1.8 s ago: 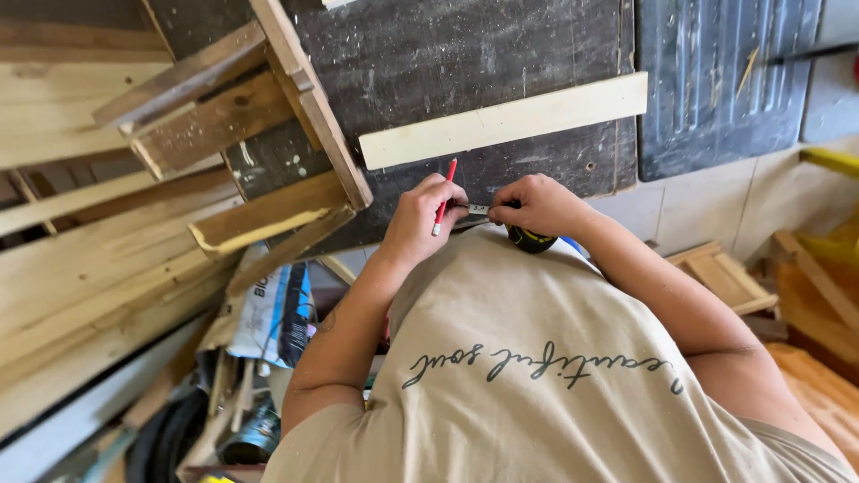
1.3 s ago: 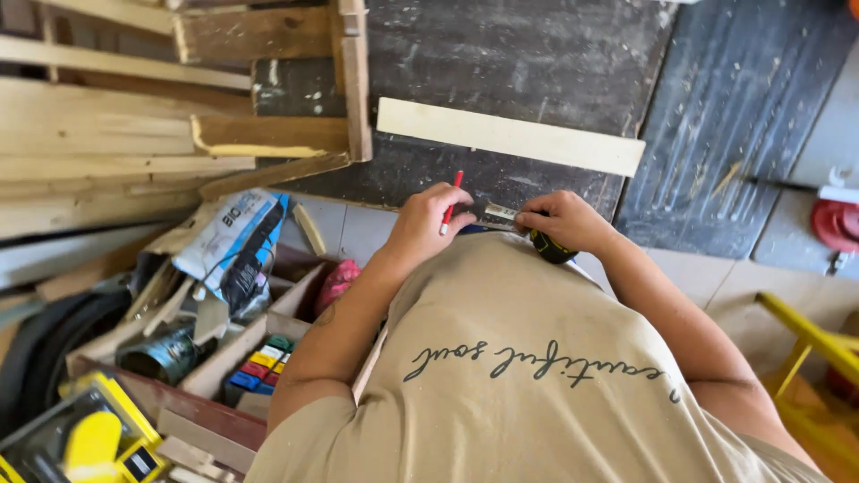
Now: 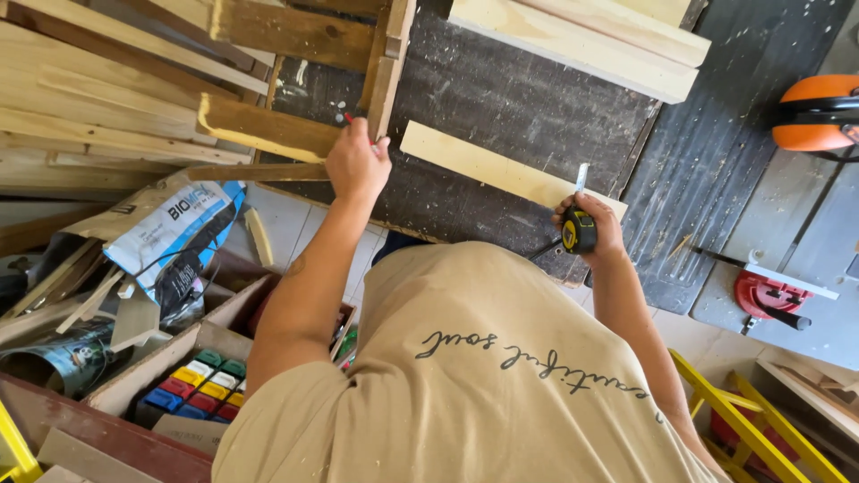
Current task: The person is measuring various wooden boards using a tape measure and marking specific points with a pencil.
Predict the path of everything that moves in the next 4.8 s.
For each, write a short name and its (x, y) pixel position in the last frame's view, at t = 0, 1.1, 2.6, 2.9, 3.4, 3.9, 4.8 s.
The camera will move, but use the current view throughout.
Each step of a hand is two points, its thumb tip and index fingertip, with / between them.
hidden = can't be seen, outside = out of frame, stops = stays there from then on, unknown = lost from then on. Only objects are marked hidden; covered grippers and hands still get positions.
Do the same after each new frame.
red pencil: (350, 119) (348, 163) (493, 150) (455, 181) (369, 162) (210, 198) (287, 101)
black and yellow tape measure: (578, 231) (566, 239) (526, 266) (552, 264) (565, 258) (590, 238) (665, 284)
brown slatted wooden frame: (329, 47) (342, 70) (341, 72) (341, 72) (353, 72) (310, 113) (428, 162)
thin pale wooden board: (510, 174) (510, 174) (547, 194) stops
left hand: (386, 143)/(368, 133) (370, 175)/(356, 161) (480, 194)/(496, 166) (475, 191)/(462, 192) (382, 166)/(363, 154) (278, 215)/(253, 182) (325, 171)/(359, 133)
right hand: (579, 191)/(567, 202) (558, 202)/(553, 213) (512, 231)/(512, 240) (535, 231)/(533, 239) (544, 226)/(542, 234) (561, 209)/(558, 219) (619, 235)/(622, 251)

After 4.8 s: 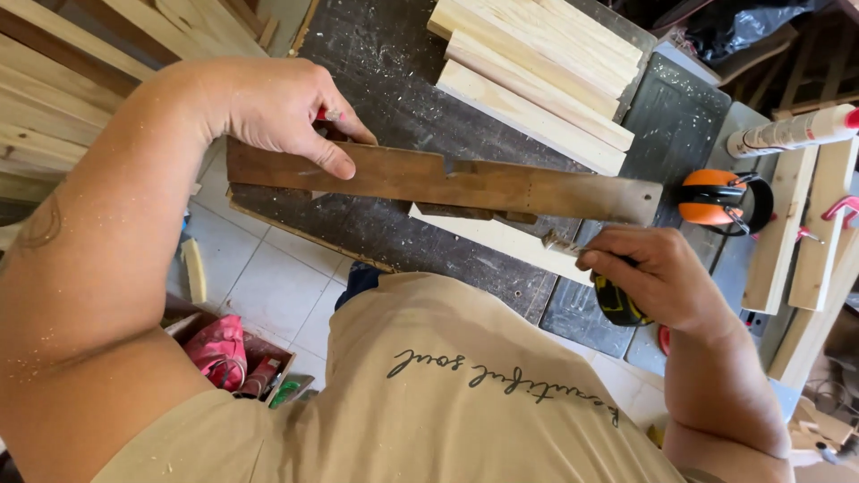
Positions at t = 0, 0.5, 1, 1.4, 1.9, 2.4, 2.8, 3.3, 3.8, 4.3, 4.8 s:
red pencil: (322, 115) (312, 71) (367, 64) (418, 57) (490, 48) (479, 66) (422, 66) (349, 67) (274, 67) (294, 65) (300, 56)
black and yellow tape measure: (620, 297) (616, 245) (637, 223) (592, 175) (520, 97) (490, 94) (471, 114) (420, 155) (384, 159) (393, 161) (396, 157)
brown slatted wooden frame: (436, 182) (436, 142) (452, 110) (465, 120) (469, 144) (469, 144) (498, 158) (477, 155) (444, 157) (452, 149) (453, 152)
left hand: (348, 178)/(375, 153) (345, 150)/(370, 113) (426, 143)/(434, 135) (477, 121)/(461, 125) (525, 140)/(563, 41) (494, 136)/(511, 83) (485, 147)/(478, 107) (483, 124)/(462, 120) (426, 114)/(404, 134) (432, 100)/(407, 112) (428, 98)/(399, 111)
right hand: (586, 255)/(585, 271) (631, 192)/(610, 193) (684, 165)/(674, 173) unknown

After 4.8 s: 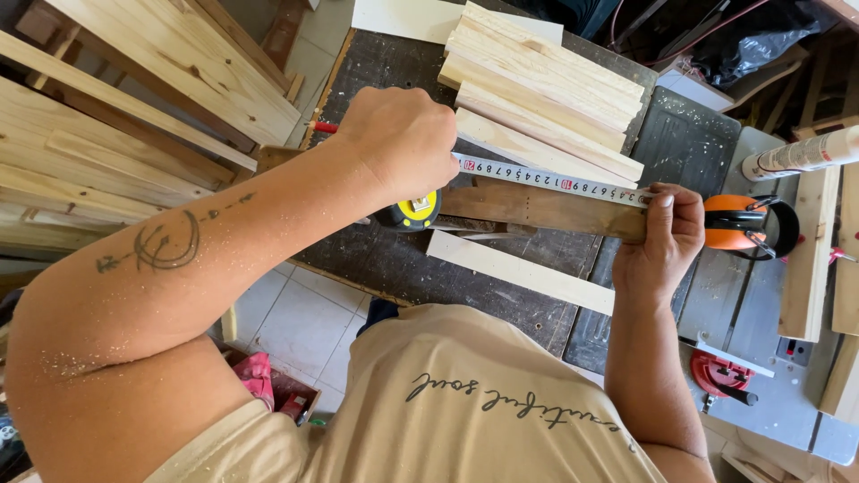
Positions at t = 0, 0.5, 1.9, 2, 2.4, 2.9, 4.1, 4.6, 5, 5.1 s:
red pencil: (326, 127) (326, 134) (325, 148) (327, 150) (325, 154) (324, 154) (408, 179) (427, 159) (408, 155) (410, 148)
black and yellow tape measure: (412, 207) (414, 216) (412, 237) (413, 239) (411, 244) (408, 244) (411, 224) (431, 216) (383, 215) (382, 209)
brown slatted wooden frame: (463, 200) (464, 204) (463, 214) (464, 216) (463, 218) (462, 219) hidden (477, 181) (468, 197) (471, 198)
left hand: (438, 155)/(413, 167) (427, 162)/(413, 176) (439, 178)/(413, 189) (440, 181)/(412, 191) (435, 184)/(409, 199) (431, 180)/(407, 196) (439, 159)/(419, 180) (465, 142)/(441, 163) (442, 165)/(423, 181) (440, 169)/(420, 185)

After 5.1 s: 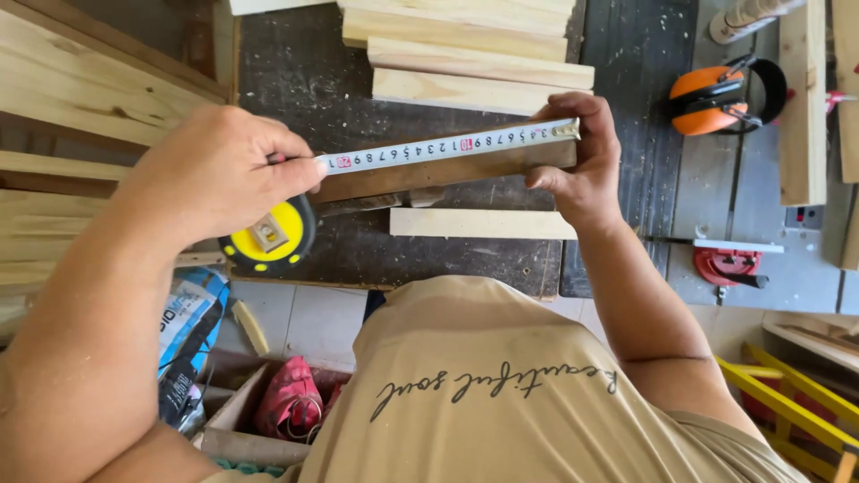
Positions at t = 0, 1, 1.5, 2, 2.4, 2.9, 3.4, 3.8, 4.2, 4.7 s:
red pencil: (274, 158) (189, 187) (201, 187) (205, 192) (208, 194) (208, 194) (207, 192) (171, 201) (154, 183) (169, 155)
black and yellow tape measure: (268, 233) (326, 241) (336, 244) (339, 251) (340, 256) (340, 256) (340, 254) (314, 256) (300, 242) (313, 218)
left hand: (314, 170)/(307, 191) (330, 160)/(302, 186) (336, 167)/(317, 181) (332, 179)/(318, 196) (324, 185)/(321, 202) (327, 186)/(324, 201) (332, 182)/(323, 200) (326, 187)/(305, 204) (311, 169)/(292, 199) (312, 138)/(292, 175)
right hand: (536, 190)/(554, 105) (539, 184)/(553, 136) (565, 144)/(560, 136) (565, 149)/(565, 128) (565, 149)/(568, 127) (564, 146)/(568, 126) (567, 138)/(575, 119) (565, 135)/(574, 109) (562, 147)/(562, 107) (577, 131)/(567, 93)

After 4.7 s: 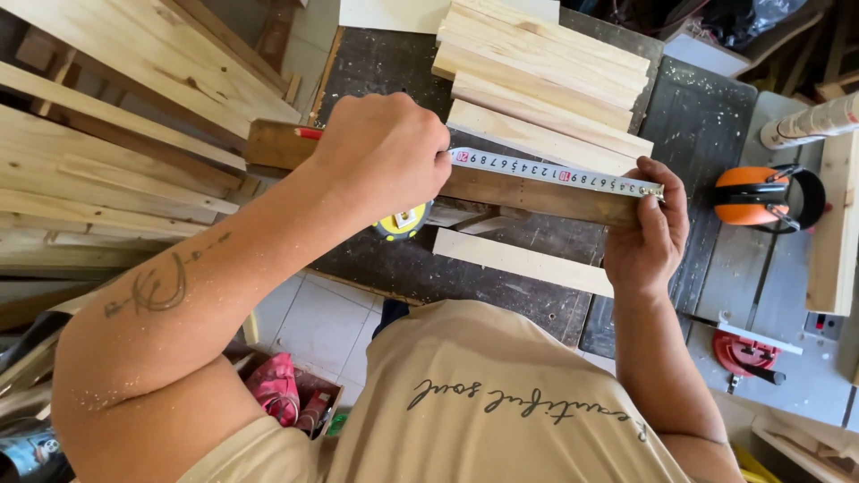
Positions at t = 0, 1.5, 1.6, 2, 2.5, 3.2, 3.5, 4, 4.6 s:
red pencil: (310, 133) hidden hidden hidden hidden (468, 251) stops
black and yellow tape measure: (401, 219) hidden hidden hidden (460, 271) (509, 287) stops
brown slatted wooden frame: (456, 186) hidden hidden hidden (470, 171) (466, 187) stops
thin pale wooden board: (528, 263) (528, 263) (528, 263) (528, 263) (528, 263) (547, 269) (545, 269) (548, 267) (551, 266)

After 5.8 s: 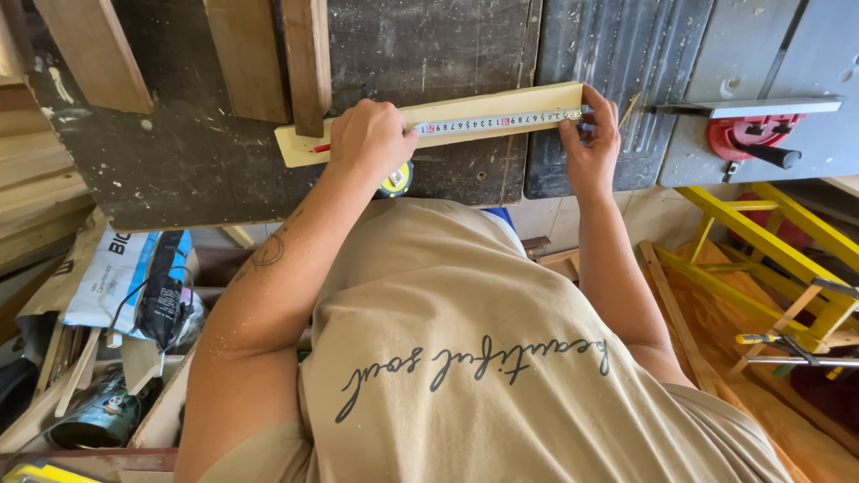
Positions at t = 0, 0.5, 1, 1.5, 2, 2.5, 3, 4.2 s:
red pencil: (322, 148) (319, 151) (318, 151) (319, 150) (318, 148) (323, 152) (307, 167) (402, 106)
left hand: (408, 130)/(387, 154) (413, 131)/(388, 155) (413, 131)/(390, 152) (418, 130)/(388, 153) (415, 130)/(389, 155) (416, 132)/(392, 130) (405, 134)/(362, 96) (414, 106)/(415, 109)
right hand: (565, 118)/(582, 87) (564, 114)/(577, 78) (568, 115)/(580, 79) (563, 116)/(581, 86) (584, 103)/(583, 89) (464, 159)/(454, 145) (407, 200)/(409, 130) (405, 208)/(404, 136)

